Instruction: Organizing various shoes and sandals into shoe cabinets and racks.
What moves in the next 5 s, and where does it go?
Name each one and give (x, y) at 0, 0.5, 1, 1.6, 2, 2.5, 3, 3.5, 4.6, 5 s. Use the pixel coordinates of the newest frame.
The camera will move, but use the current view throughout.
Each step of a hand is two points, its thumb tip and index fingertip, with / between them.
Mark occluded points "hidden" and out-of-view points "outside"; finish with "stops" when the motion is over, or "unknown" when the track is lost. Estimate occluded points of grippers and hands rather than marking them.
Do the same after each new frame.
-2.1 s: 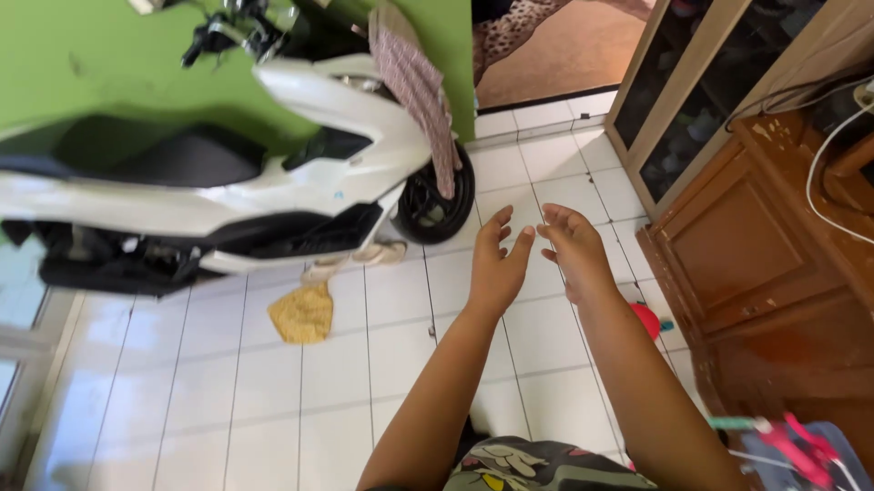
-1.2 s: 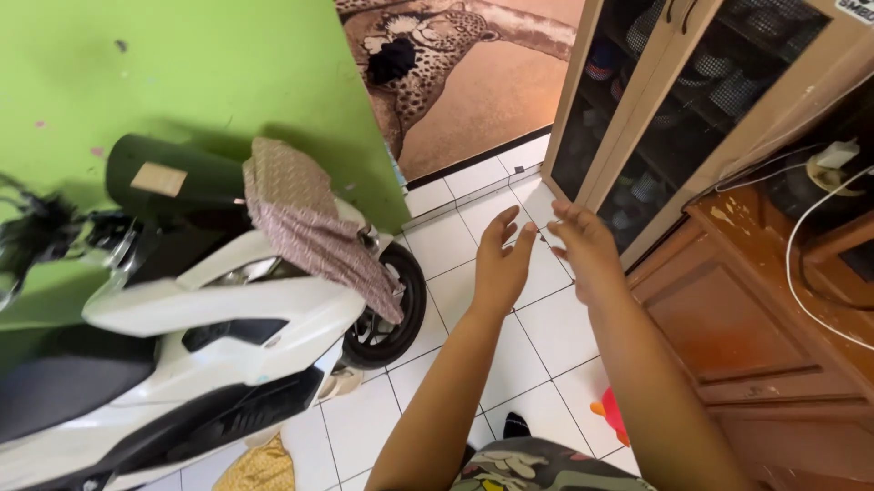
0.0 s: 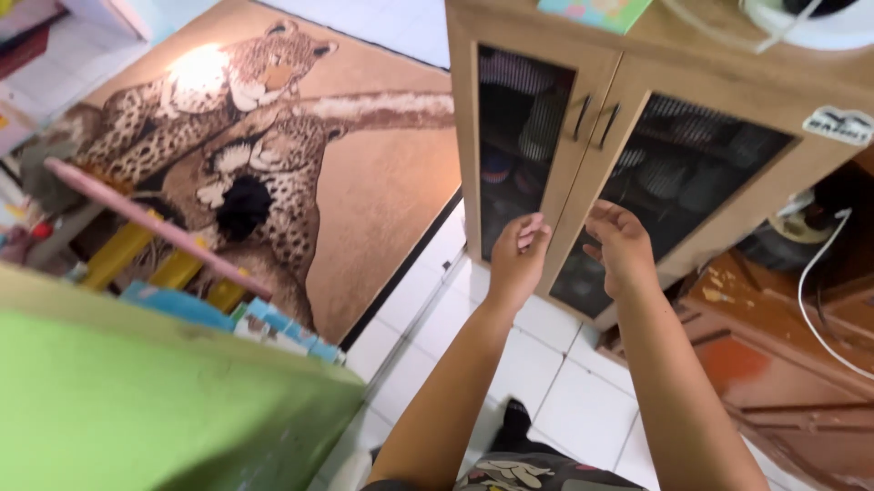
left mesh cabinet door: (519, 150) (519, 150) (514, 176) (498, 175) (482, 160) (461, 155) (439, 147) (423, 148) stops
right mesh cabinet door with sticker: (676, 184) (676, 184) (678, 213) (681, 222) (701, 233) (727, 266) (734, 268) (737, 280) (724, 268) (724, 268)
left hand: (546, 229)/(538, 217) (578, 150)/(562, 130) (583, 147)/(573, 140) (542, 183)/(521, 172) (506, 199)/(483, 183) (461, 194)/(449, 207) (428, 196)/(427, 193) (431, 201)/(410, 196) (542, 250)/(535, 234) (532, 236)/(528, 226)
right hand: (590, 219)/(590, 203) (587, 153)/(609, 136) (604, 149)/(601, 152) (594, 196)/(600, 204) (594, 238)/(620, 254) (640, 301)/(626, 320) (641, 282)/(661, 287) (647, 302)/(718, 321) (597, 283)/(638, 261) (575, 270)/(604, 252)

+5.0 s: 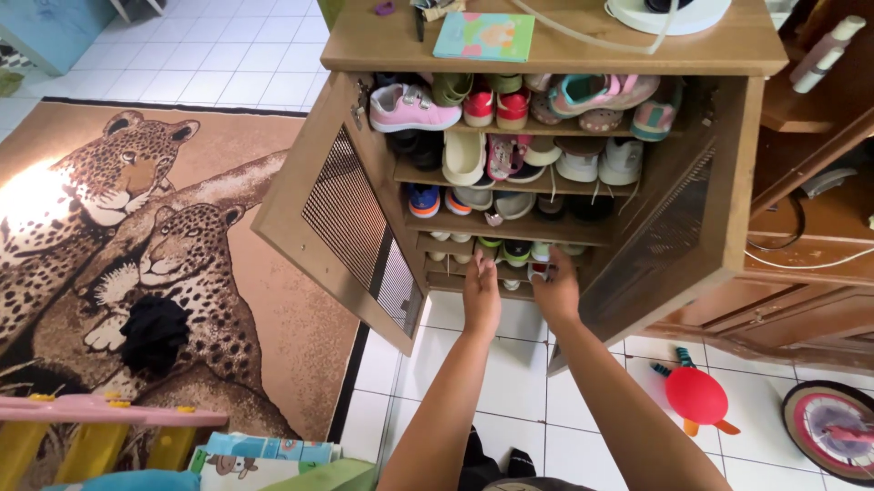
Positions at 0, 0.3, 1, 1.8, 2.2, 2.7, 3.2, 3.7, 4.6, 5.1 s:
left hand: (490, 262)/(478, 251) (476, 266)/(479, 261) (486, 296)/(487, 290) (487, 303)/(485, 298) (480, 305)/(478, 299) (472, 298)/(471, 293) (460, 293)/(458, 288) (452, 293)/(449, 288) (459, 283)/(452, 277) (439, 233)/(435, 213)
right hand: (538, 276)/(557, 249) (518, 278)/(522, 259) (493, 302)/(492, 296) (494, 290)/(495, 292) (514, 275)/(517, 257) (509, 261)/(516, 246) (458, 252)/(454, 227) (447, 224)/(455, 206) (470, 221)/(466, 208) (458, 227)/(449, 217)

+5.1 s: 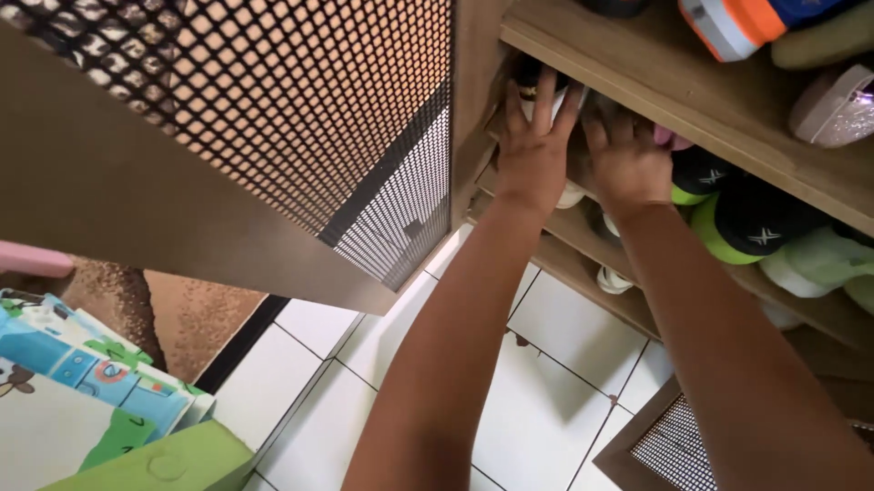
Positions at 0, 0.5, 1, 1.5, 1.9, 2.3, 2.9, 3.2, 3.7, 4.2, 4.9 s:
pink cartoon child's clog: (672, 136) (660, 110) (641, 143) (637, 175) (605, 210) (536, 241) (506, 328) (479, 412) outside hidden hidden
pink cartoon child's clog: hidden hidden hidden hidden hidden (628, 183) (631, 260) (588, 323) (655, 382) hidden hidden
black and white sneaker: (539, 89) (551, 76) (528, 108) (535, 137) (564, 143) stops
left hand: (552, 140)/(573, 86) (553, 113)/(566, 65) (535, 167)/(539, 144) (542, 212)/(540, 158) (604, 230)/(603, 264) (551, 246)/(550, 254) (528, 348)/(525, 336) (507, 424)/(486, 403) outside unknown
right hand: (597, 148)/(593, 116) (600, 161)/(604, 114) (574, 192)/(590, 163) (671, 183)/(652, 192) (627, 241)/(614, 238) (646, 245)/(632, 244) (622, 289)/(634, 267) (607, 383)/(585, 365) outside/(641, 465) unknown

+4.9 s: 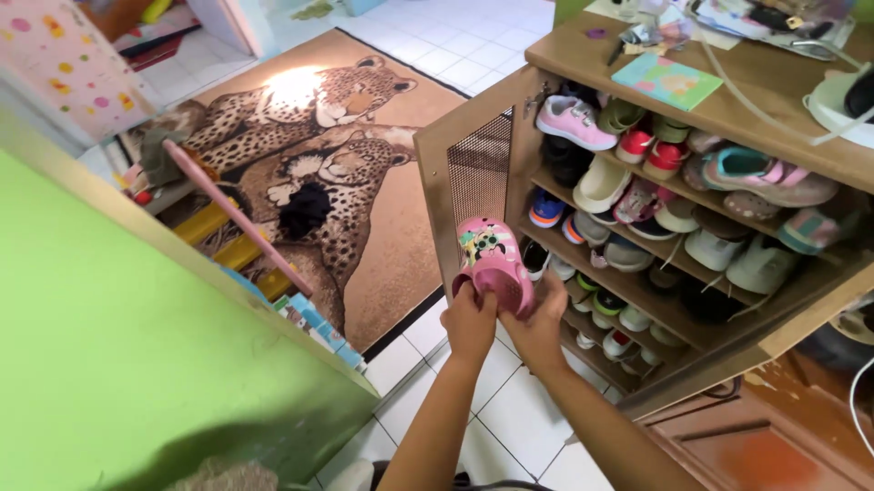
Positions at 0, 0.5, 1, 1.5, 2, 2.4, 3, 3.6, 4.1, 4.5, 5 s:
pink cartoon child's clog: (471, 266) (442, 294) (364, 413) outside outside hidden outside outside outside stops
pink cartoon child's clog: (500, 265) (478, 273) (400, 373) outside outside outside outside outside outside stops
left hand: (489, 288)/(482, 292) (474, 302)/(461, 310) (419, 435)/(374, 410) outside outside unknown
right hand: (506, 308)/(540, 282) (501, 336)/(505, 312) (432, 431)/(435, 396) outside outside outside outside outside outside outside outside

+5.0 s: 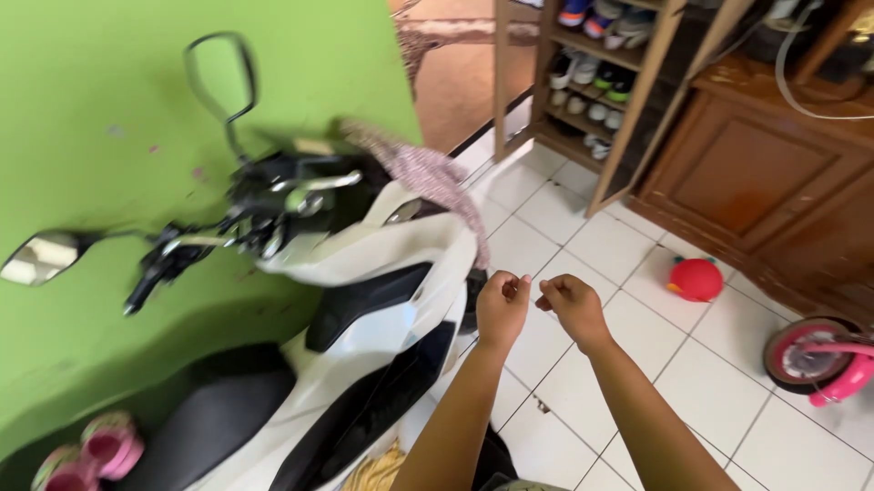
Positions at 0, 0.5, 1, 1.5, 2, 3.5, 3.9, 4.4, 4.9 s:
left hand: (529, 279)/(519, 289) (560, 178)/(556, 175) (575, 99)/(568, 97) (579, 40)/(575, 39) outside outside outside outside outside
right hand: (543, 284)/(542, 293) (574, 176)/(571, 181) (587, 97)/(586, 97) (587, 42)/(585, 43) outside outside outside outside outside

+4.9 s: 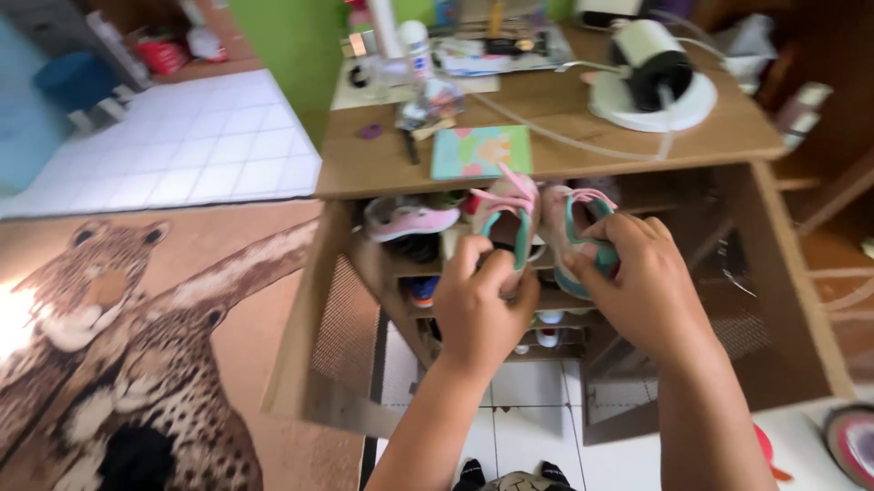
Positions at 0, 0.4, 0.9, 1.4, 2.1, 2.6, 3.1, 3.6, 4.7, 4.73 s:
pink and teal sneaker: (505, 225) (326, 206) (308, 171) (325, 156) (354, 158) stops
pink and teal sneaker: (579, 235) (387, 188) (362, 156) (374, 143) (402, 146) stops
shiny mauve child's shoe: hidden hidden hidden hidden hidden hidden (542, 197) (551, 209) (539, 231) (538, 230)
left hand: (531, 268)/(508, 276) (371, 241)/(351, 243) (340, 197)/(322, 198) (355, 182)/(337, 172) (486, 242)/(478, 230) (539, 218)/(522, 199) (532, 222)/(510, 182) (558, 214)/(535, 202) (531, 238)/(527, 232) (531, 239)/(527, 233)
right hand: (570, 260)/(594, 234) (390, 221)/(402, 196) (361, 188)/(364, 166) (370, 179)/(371, 157) (491, 230)/(501, 221) (546, 208)/(559, 191) (534, 199)/(555, 169) (566, 246)/(573, 220) (574, 216)/(600, 162) (570, 214)/(598, 160)

